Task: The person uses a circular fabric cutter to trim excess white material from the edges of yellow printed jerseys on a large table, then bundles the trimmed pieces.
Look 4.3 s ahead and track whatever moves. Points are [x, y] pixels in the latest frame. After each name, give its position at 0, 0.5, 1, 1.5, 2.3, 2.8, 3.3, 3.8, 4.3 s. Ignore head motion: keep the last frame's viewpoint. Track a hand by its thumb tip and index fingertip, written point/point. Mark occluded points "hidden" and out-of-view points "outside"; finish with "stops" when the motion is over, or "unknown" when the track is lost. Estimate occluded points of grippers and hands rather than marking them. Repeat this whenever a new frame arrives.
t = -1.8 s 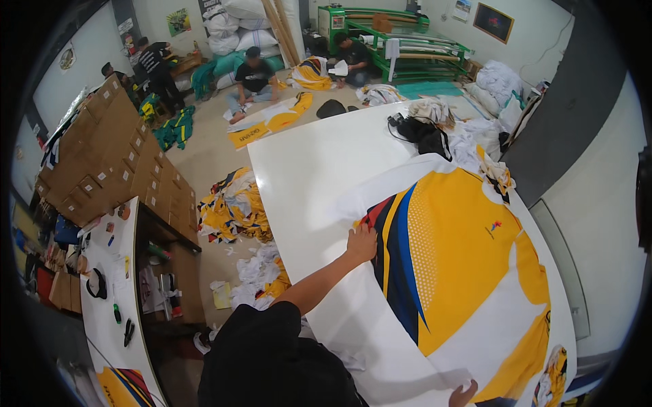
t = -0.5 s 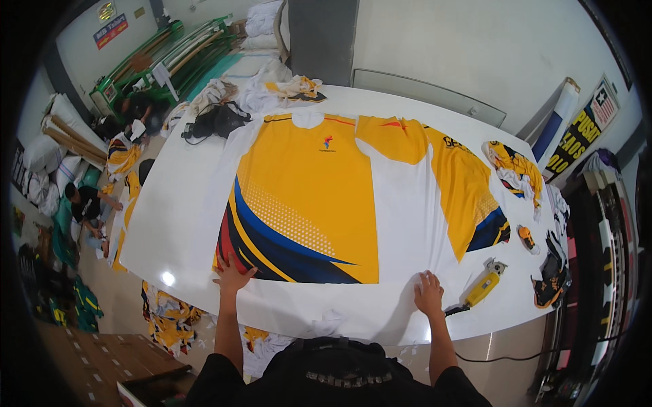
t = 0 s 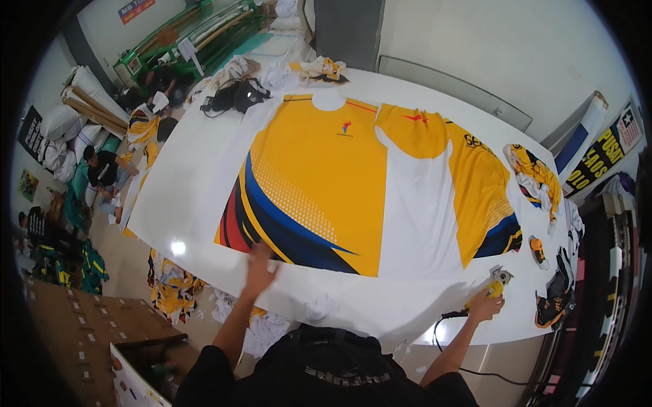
yellow electric circular fabric cutter: [490, 291] [483, 304] [409, 323] [387, 322] [387, 300] [391, 265] [395, 216] [396, 172] [402, 158]
yellow printed jersey front panel: [311, 188] [311, 188] [321, 191] [320, 199] [317, 199] [316, 199] [316, 195] stops
left hand: [284, 269]/[275, 248] [289, 340]/[289, 335] [265, 240]/[243, 224] [272, 255]/[248, 231] unknown
right hand: [488, 288]/[499, 295] [491, 297]/[483, 298] [405, 328]/[417, 318] [380, 336]/[401, 324] [380, 315]/[403, 302] [387, 280]/[408, 266] [392, 230]/[410, 220] [393, 185]/[409, 178] [403, 172]/[416, 158]

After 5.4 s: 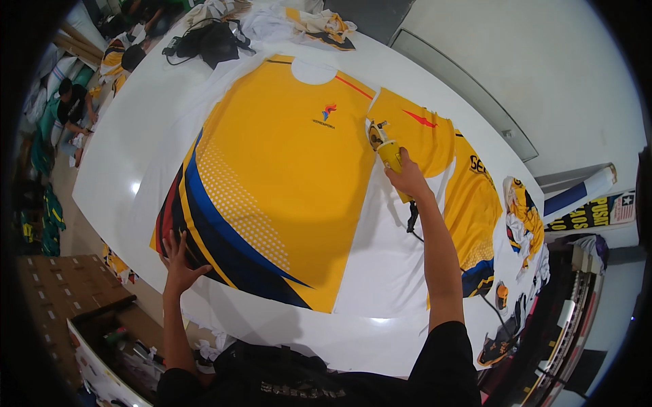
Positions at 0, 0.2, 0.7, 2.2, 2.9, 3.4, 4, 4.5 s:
yellow electric circular fabric cutter: [389, 154] [384, 146] [380, 127] [383, 190] [302, 316] [295, 298] [295, 277] [297, 241]
yellow printed jersey front panel: [270, 185] [270, 185] [266, 182] [207, 203] [188, 215] stops
left hand: [211, 272]/[183, 232] [212, 272]/[184, 233] [215, 274]/[186, 235] [180, 225]/[162, 203] [186, 275]/[175, 228] [192, 279]/[184, 231] stops
right hand: [387, 170]/[403, 148] [380, 159]/[398, 142] [372, 137]/[394, 130] [384, 188]/[375, 191] [293, 335]/[315, 324] [285, 315]/[305, 311] [286, 295]/[306, 290] [288, 259]/[309, 254]

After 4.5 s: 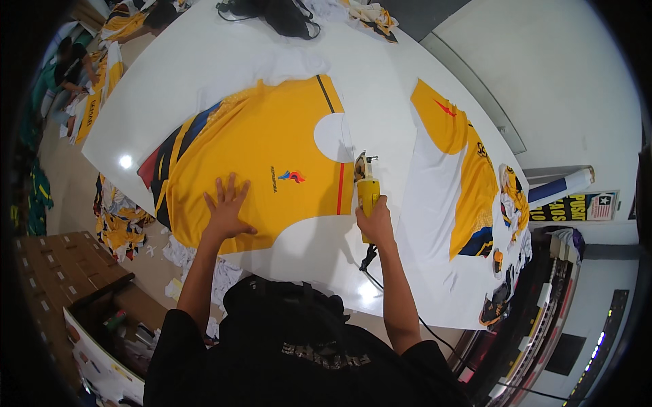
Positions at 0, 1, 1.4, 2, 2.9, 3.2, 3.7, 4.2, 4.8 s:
yellow electric circular fabric cutter: [368, 192] [353, 220] [351, 177] [348, 134] [338, 124] [428, 211] [398, 233] [411, 270] [355, 325]
yellow printed jersey front panel: [255, 168] [240, 170] [241, 172] [241, 171] [245, 193] [334, 150] [360, 149] [349, 181] [349, 189]
left hand: [253, 236]/[247, 184] [271, 243]/[267, 193] [268, 246]/[265, 195] [269, 247]/[265, 196] [224, 154]/[204, 142] [341, 129]/[344, 108] [280, 154]/[281, 133] [268, 226]/[271, 203] [266, 252]/[283, 215]
right hand: [360, 208]/[376, 204] [348, 239]/[365, 228] [345, 196]/[362, 188] [345, 151]/[360, 143] [332, 130]/[337, 129] [417, 210]/[423, 212] [390, 241]/[396, 236] [400, 275]/[412, 272] [345, 339]/[362, 331]

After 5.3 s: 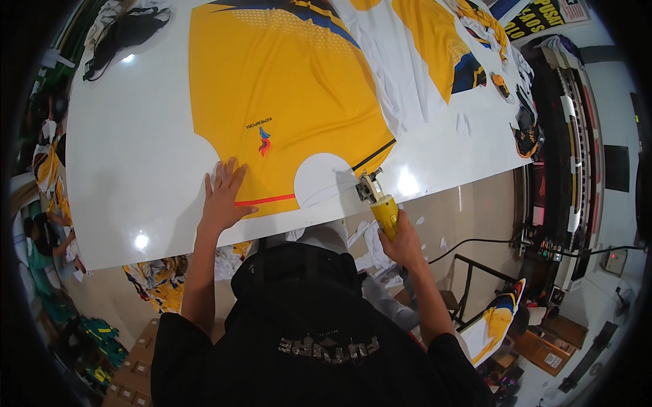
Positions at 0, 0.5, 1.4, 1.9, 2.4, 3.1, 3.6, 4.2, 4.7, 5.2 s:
yellow electric circular fabric cutter: [383, 211] [380, 200] [372, 170] [365, 159] [358, 151] [349, 146] [389, 188] [327, 251] [319, 254] [323, 242]
yellow printed jersey front panel: [283, 102] [284, 102] [278, 100] [277, 102] [278, 101] [279, 99] [280, 90] [278, 91] [271, 94] [270, 94]
right hand: [383, 231]/[396, 213] [379, 221]/[394, 200] [380, 191]/[387, 166] [377, 178]/[379, 150] [375, 167]/[371, 140] [368, 158]/[357, 132] [404, 210]/[405, 184] [321, 274]/[343, 259] [311, 273]/[333, 259] [316, 263]/[339, 247]

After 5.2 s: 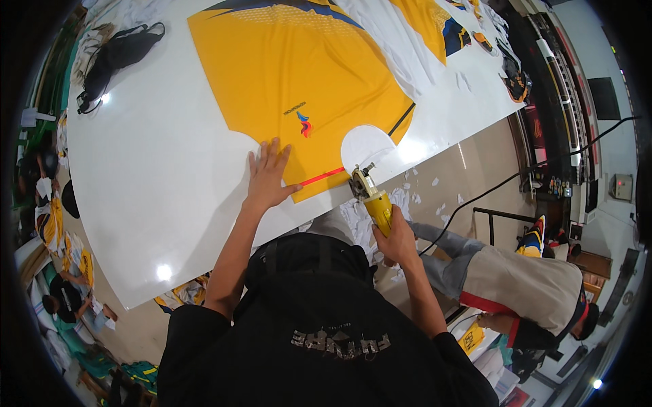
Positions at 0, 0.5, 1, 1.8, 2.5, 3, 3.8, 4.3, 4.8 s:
yellow electric circular fabric cutter: [377, 207] [376, 204] [373, 194] [363, 177] [362, 166] [368, 159] [419, 207] [414, 182] [398, 109]
yellow printed jersey front panel: [297, 81] [296, 82] [295, 82] [291, 82] [290, 86] [289, 82] [289, 76] [228, 96] [234, 93]
right hand: [376, 228]/[392, 207] [377, 225]/[392, 204] [373, 216]/[387, 195] [354, 197]/[373, 187] [350, 182]/[371, 180] [353, 171]/[374, 173] [406, 215]/[419, 216] [403, 193]/[412, 192] [396, 126]/[406, 120]

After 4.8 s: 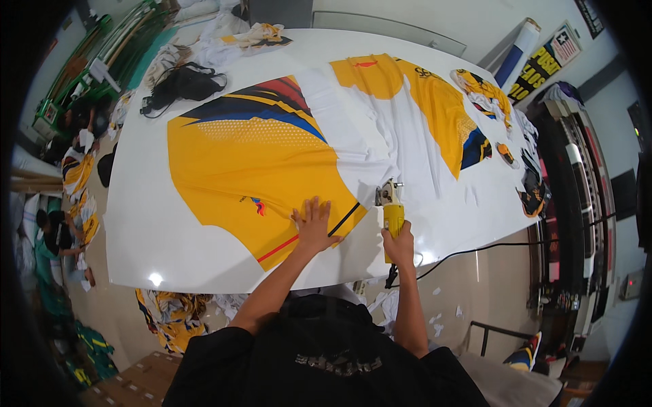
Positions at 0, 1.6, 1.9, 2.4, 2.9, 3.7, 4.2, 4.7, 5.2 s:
yellow electric circular fabric cutter: [392, 216] [383, 278] [379, 272] [370, 258] [362, 243] [355, 225] [352, 212] [369, 195] [361, 221]
yellow printed jersey front panel: [261, 165] [273, 195] [270, 194] [267, 193] [263, 187] [252, 177] [251, 177] [254, 177] [256, 181]
left hand: [338, 241]/[326, 202] [324, 284]/[312, 240] unknown
right hand: [385, 231]/[398, 227] [384, 297]/[395, 276] [380, 290]/[392, 270] [370, 276]/[384, 258] [360, 260]/[374, 246] [346, 242]/[363, 237] [342, 226]/[360, 224] [358, 209]/[377, 207] [359, 238]/[372, 227]

